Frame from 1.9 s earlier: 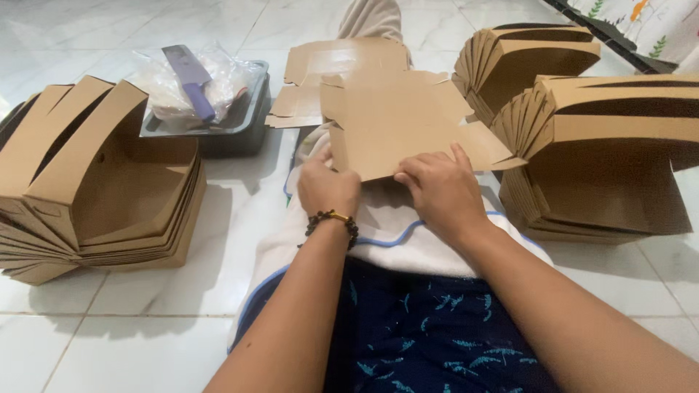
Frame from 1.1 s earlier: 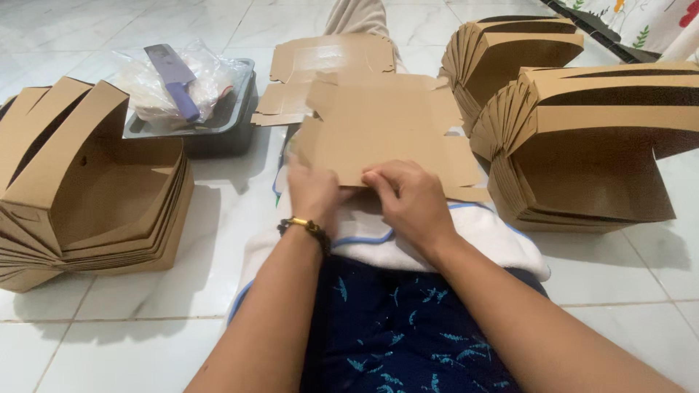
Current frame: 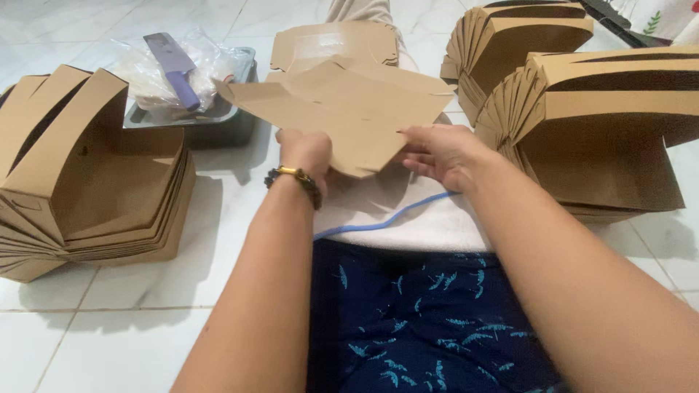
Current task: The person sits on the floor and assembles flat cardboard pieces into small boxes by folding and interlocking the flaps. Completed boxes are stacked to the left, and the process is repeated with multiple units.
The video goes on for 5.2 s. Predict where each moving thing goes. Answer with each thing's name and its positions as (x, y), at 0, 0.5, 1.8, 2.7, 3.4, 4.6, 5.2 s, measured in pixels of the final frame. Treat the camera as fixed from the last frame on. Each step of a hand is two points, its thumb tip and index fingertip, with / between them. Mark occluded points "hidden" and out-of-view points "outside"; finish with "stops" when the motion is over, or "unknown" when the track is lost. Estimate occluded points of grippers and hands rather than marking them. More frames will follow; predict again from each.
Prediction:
brown cardboard box blank: (344, 109) (343, 136) (313, 143) (312, 149) (313, 147) (304, 184) (296, 187)
left hand: (321, 135)/(298, 119) (264, 161)/(256, 138) (394, 134)/(397, 133) (391, 143)/(388, 120) (389, 138)/(389, 132) (430, 151)/(437, 132) (401, 140)/(404, 121)
right hand: (405, 131)/(405, 133) (450, 138)/(455, 128) (437, 119)/(415, 111) (397, 141)/(421, 120) (402, 141)/(427, 129) (449, 120)/(427, 115) (427, 130)/(409, 114)

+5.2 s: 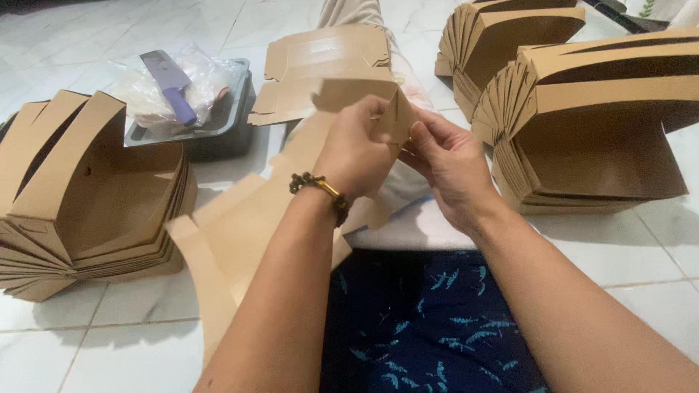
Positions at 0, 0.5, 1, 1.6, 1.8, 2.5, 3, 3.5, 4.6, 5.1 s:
brown cardboard box blank: (289, 191) (286, 189) (296, 191) (283, 194) (281, 195) (325, 173) (322, 156) (328, 147) (345, 108) (342, 99)
left hand: (392, 139)/(394, 120) (391, 160)/(406, 120) (378, 150)/(389, 111) (386, 141)/(371, 125) (388, 137)/(368, 125) (365, 118)/(363, 117) (315, 98)/(319, 99) (324, 99)/(323, 103) (371, 100)/(368, 100) (349, 89)/(348, 97)
right hand: (416, 128)/(398, 112) (408, 133)/(398, 107) (391, 146)/(395, 101) (395, 120)/(383, 122) (396, 114)/(384, 124) (407, 119)/(388, 124) (355, 145)/(348, 134) (345, 146)/(352, 143) (387, 112)/(404, 102) (378, 106)/(387, 98)

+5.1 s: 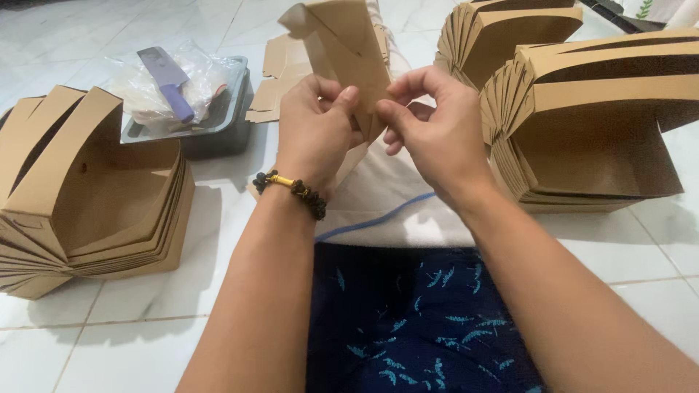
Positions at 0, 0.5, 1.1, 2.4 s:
left hand: (351, 89)/(350, 97) (366, 101)/(364, 109) (373, 88)/(387, 97) (378, 97)/(379, 89)
right hand: (380, 106)/(389, 98) (382, 112)/(395, 115) (388, 108)/(390, 166) (387, 111)/(391, 109)

